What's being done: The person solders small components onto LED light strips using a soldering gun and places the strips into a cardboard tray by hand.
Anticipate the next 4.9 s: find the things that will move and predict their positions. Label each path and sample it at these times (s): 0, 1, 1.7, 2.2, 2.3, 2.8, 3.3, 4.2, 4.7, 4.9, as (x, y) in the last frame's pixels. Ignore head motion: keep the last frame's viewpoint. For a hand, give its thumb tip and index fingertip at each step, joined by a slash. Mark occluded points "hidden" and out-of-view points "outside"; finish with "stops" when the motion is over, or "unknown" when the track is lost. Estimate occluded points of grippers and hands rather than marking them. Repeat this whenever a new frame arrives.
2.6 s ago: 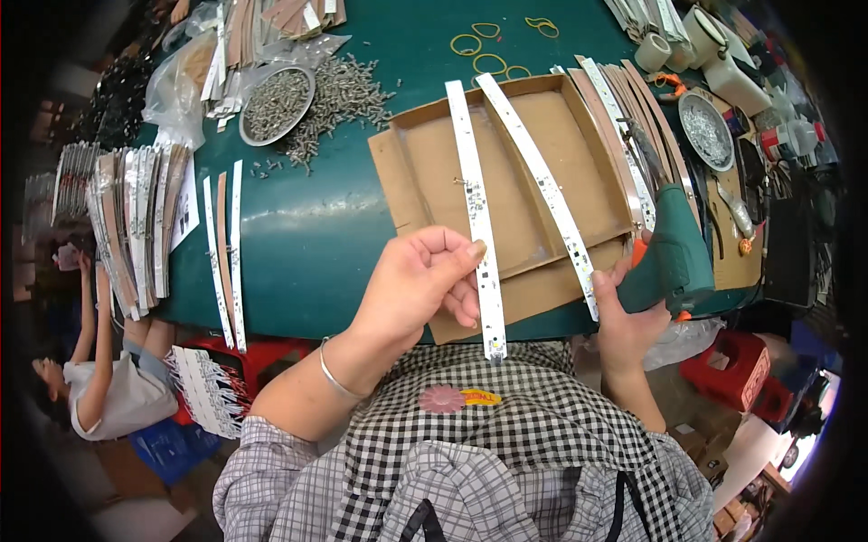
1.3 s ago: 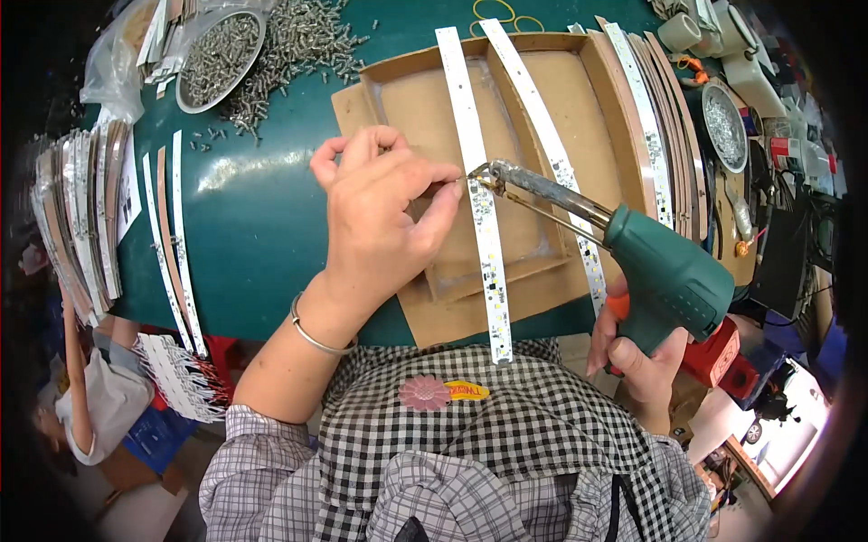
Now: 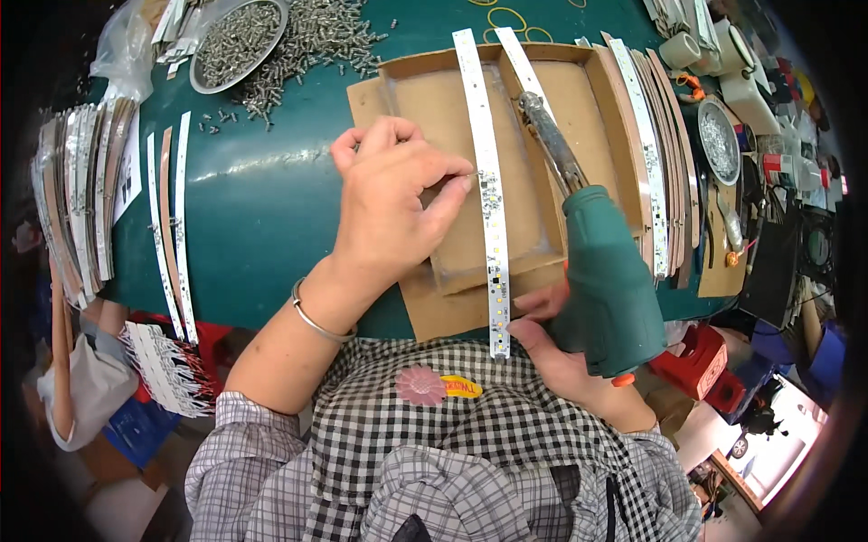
green soldering gun: (606, 271) (601, 266) (595, 257) (595, 251) (598, 252) (660, 277) (674, 256) (662, 225) (665, 263) (607, 266)
white LED strip: (490, 192) (491, 193) (491, 189) (490, 191) (490, 194) (489, 193) (483, 184) (171, 223) (181, 222) (181, 222)
white LED strip: (526, 79) (526, 79) (526, 79) (526, 79) (526, 79) (526, 79) (526, 79) (561, 159) (527, 194) (503, 197)
left hand: (457, 185)/(462, 172) (462, 182)/(464, 176) (459, 182)/(458, 174) (459, 182)/(458, 174) (460, 181)/(458, 173) (431, 180)/(435, 157) (503, 324)/(536, 305) (185, 323)/(193, 312) (209, 125)/(206, 111) (225, 119)/(219, 115)
right hand: (503, 326)/(521, 298) (506, 311)/(527, 248) (507, 308)/(525, 246) (503, 296)/(514, 304) (504, 295)/(515, 305) (550, 335)/(601, 262) (609, 273)/(633, 255) (599, 258)/(631, 224) (558, 301)/(610, 245) (536, 302)/(556, 275)

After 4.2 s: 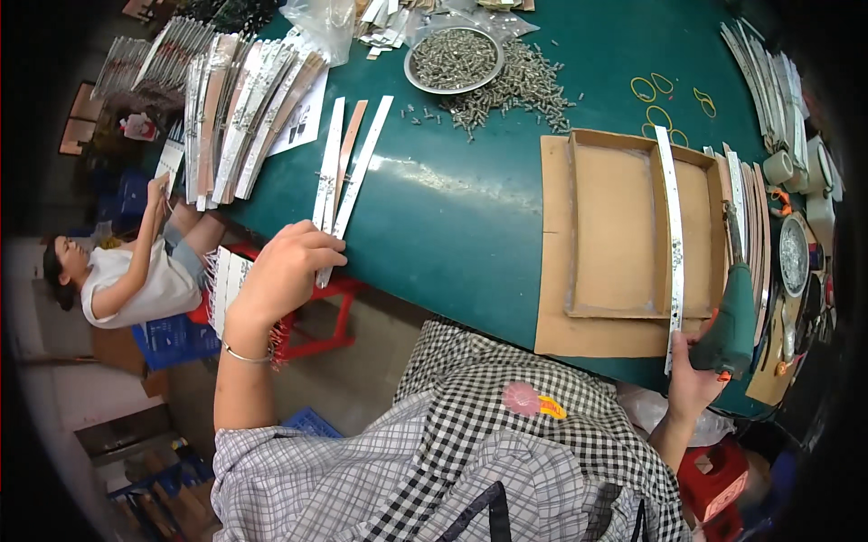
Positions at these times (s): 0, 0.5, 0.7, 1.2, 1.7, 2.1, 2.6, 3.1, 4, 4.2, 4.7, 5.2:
green soldering gun: (734, 318) (728, 347) (685, 340) (817, 340) (764, 318) (714, 284) (689, 280) (708, 298) (706, 307) (741, 345) (726, 354) (727, 350)
white LED strip: (675, 244) (649, 263) (632, 260) (628, 261) (628, 261) (628, 261) (628, 261) (634, 261) stops
small metal component: hidden hidden (425, 115) (545, 189) (651, 300) (650, 308) (636, 305) (623, 249) stops
left hand: (323, 263)/(337, 258) (399, 114)/(398, 101) (418, 116)/(413, 110) (532, 192)/(540, 179) (644, 303)/(639, 289) (645, 311)/(643, 298) (618, 306)/(632, 296) (606, 247)/(615, 245) stops
right hand: (679, 335)/(711, 313) (642, 359)/(692, 324) (624, 355)/(646, 337) (790, 331)/(795, 317) (701, 334)/(741, 287) (646, 322)/(660, 301) (636, 311)/(647, 285) (647, 322)/(669, 283) (636, 331)/(665, 287) (687, 374)/(706, 331) (681, 390)/(690, 359) (683, 387)/(690, 361)

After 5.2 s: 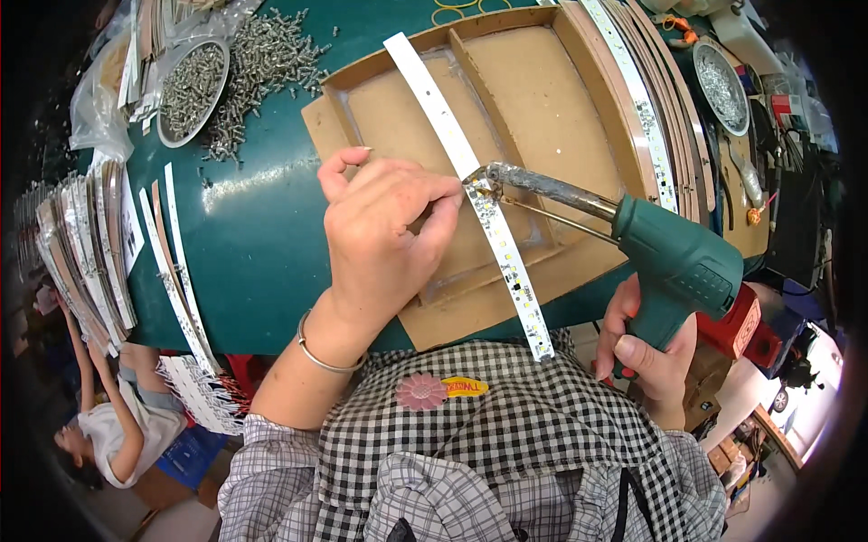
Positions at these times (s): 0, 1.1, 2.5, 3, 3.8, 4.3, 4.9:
green soldering gun: (674, 255) (764, 250) (779, 233) (623, 242) (656, 206) (552, 155) (618, 137)
white LED strip: (481, 201) (481, 201) (208, 276) stops
white LED strip: (646, 111) (646, 111) (651, 138) (498, 197) (500, 222) stops
small metal component: hidden hidden hidden hidden (500, 246) (483, 226) (468, 215)
left hand: (444, 191)/(447, 195) (444, 199)/(446, 182) (254, 360)/(263, 346) (210, 182)/(196, 174) (480, 252)/(485, 235) (461, 227)/(460, 211) (453, 225)/(454, 213)
right hand: (621, 335)/(627, 278) (693, 317)/(715, 228) (689, 275)/(728, 207) (547, 306)/(577, 249) (565, 272)/(581, 234) (499, 239)/(517, 192) (541, 227)/(557, 194)

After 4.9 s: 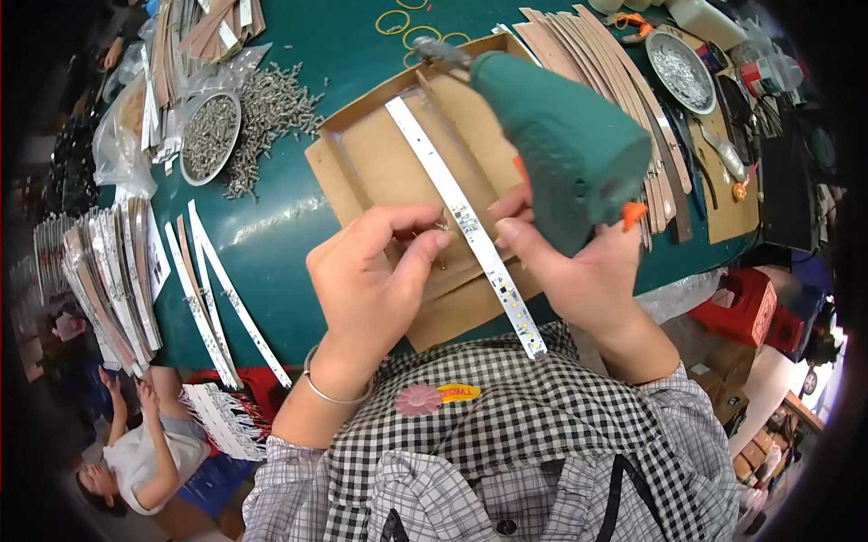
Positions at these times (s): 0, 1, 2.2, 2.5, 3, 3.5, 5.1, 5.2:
green soldering gun: (559, 135) (542, 154) (552, 190) (552, 190) (659, 243) (644, 235) (750, 211) (751, 205)
small metal component: (443, 224) (477, 244) (453, 208) stops
left hand: (432, 234)/(430, 223) (464, 251)/(463, 243) (435, 217)/(440, 215) (438, 220)/(442, 218) (440, 218)/(444, 221) (440, 218)/(447, 219) (434, 248)/(444, 220) (446, 263)/(460, 232)
right hand: (503, 224)/(513, 195) (495, 238)/(493, 223) (509, 268)/(513, 234) (506, 265)/(512, 231) (620, 328)/(620, 255) (612, 328)/(608, 273) (679, 288)/(698, 200) (674, 274)/(700, 194)

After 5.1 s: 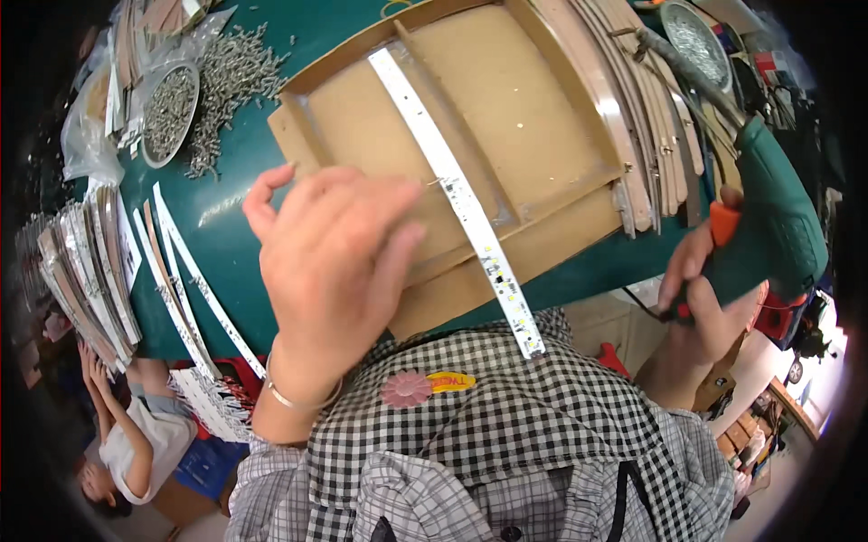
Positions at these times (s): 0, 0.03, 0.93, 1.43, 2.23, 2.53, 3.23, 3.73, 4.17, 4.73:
green soldering gun: (773, 210) (773, 202) (705, 141) (673, 186) (604, 198) (631, 202) (645, 188) (678, 210) (657, 208) (661, 206)
white LED strip: (464, 201) (464, 201) (260, 274) (233, 286) (224, 312) stops
white LED strip: hidden hidden (596, 76) (500, 159) (460, 196) stops
small metal component: hidden hidden (391, 189) (391, 189) hidden hidden (435, 181) stops
left hand: (411, 228)/(421, 196) (425, 247)/(441, 212) (324, 391)/(329, 367) (280, 366)/(290, 351) (370, 198)/(371, 184) (389, 192)/(393, 185) (414, 185)/(419, 177) (423, 189)/(422, 187) stops
right hand: (694, 287)/(713, 186) (688, 269)/(715, 179) (652, 189)/(674, 162) (582, 275)/(620, 185) (522, 279)/(543, 248) (548, 273)/(579, 209) (561, 271)/(590, 224) (629, 309)/(630, 206) (631, 317)/(608, 243) (630, 316)/(612, 244)

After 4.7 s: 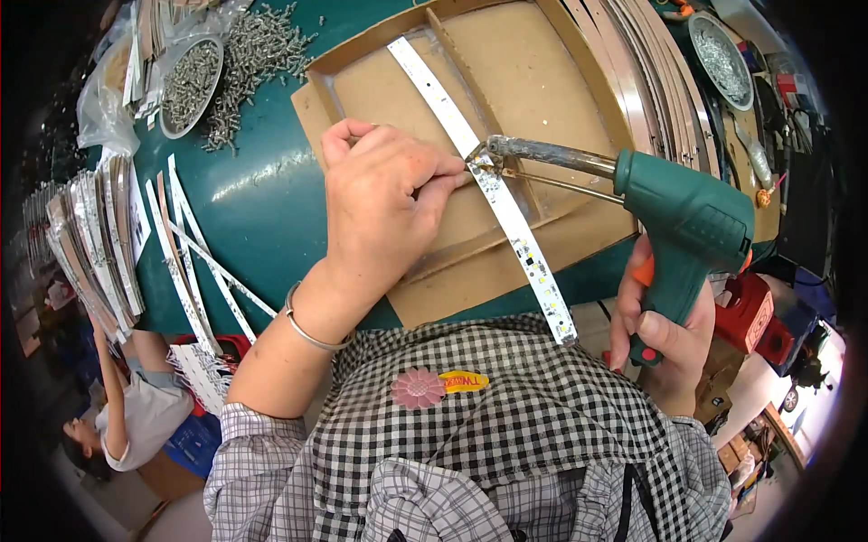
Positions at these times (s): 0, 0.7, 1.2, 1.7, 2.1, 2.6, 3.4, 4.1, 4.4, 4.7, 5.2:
green soldering gun: (682, 214) (713, 203) (665, 211) (650, 210) (658, 206) (661, 206) (677, 220) (729, 294) (681, 258) (635, 249) (719, 191)
white LED strip: (210, 260) (210, 260) (210, 260) (210, 260) (210, 260) (210, 260) (218, 266) (451, 150) (438, 143) stops
white LED strip: (233, 279) (233, 279) (233, 279) (253, 290) (260, 293) (167, 289) (167, 270) stops
white LED strip: (492, 186) (492, 186) (488, 171) (463, 188) (456, 188) (459, 189) (473, 184) (591, 178) (446, 165) (360, 191) (220, 242)
left hand: (450, 175)/(450, 174) (426, 189)/(428, 174) (252, 303)/(240, 313) (297, 303)/(278, 321) (319, 313)/(299, 338) (173, 304)/(183, 316) (245, 277)/(230, 289) (454, 213)/(458, 188) (485, 302)/(485, 279) (452, 283)/(444, 288) (240, 291)/(246, 307)
right hand: (645, 320)/(631, 248) (658, 303)/(654, 205) (578, 280)/(611, 201) (555, 281)/(596, 204) (560, 276)/(606, 197) (565, 274)/(611, 195) (573, 270)/(628, 197) (611, 307)/(685, 245) (532, 309)/(589, 233) (496, 306)/(528, 226) (592, 245)/(654, 157)

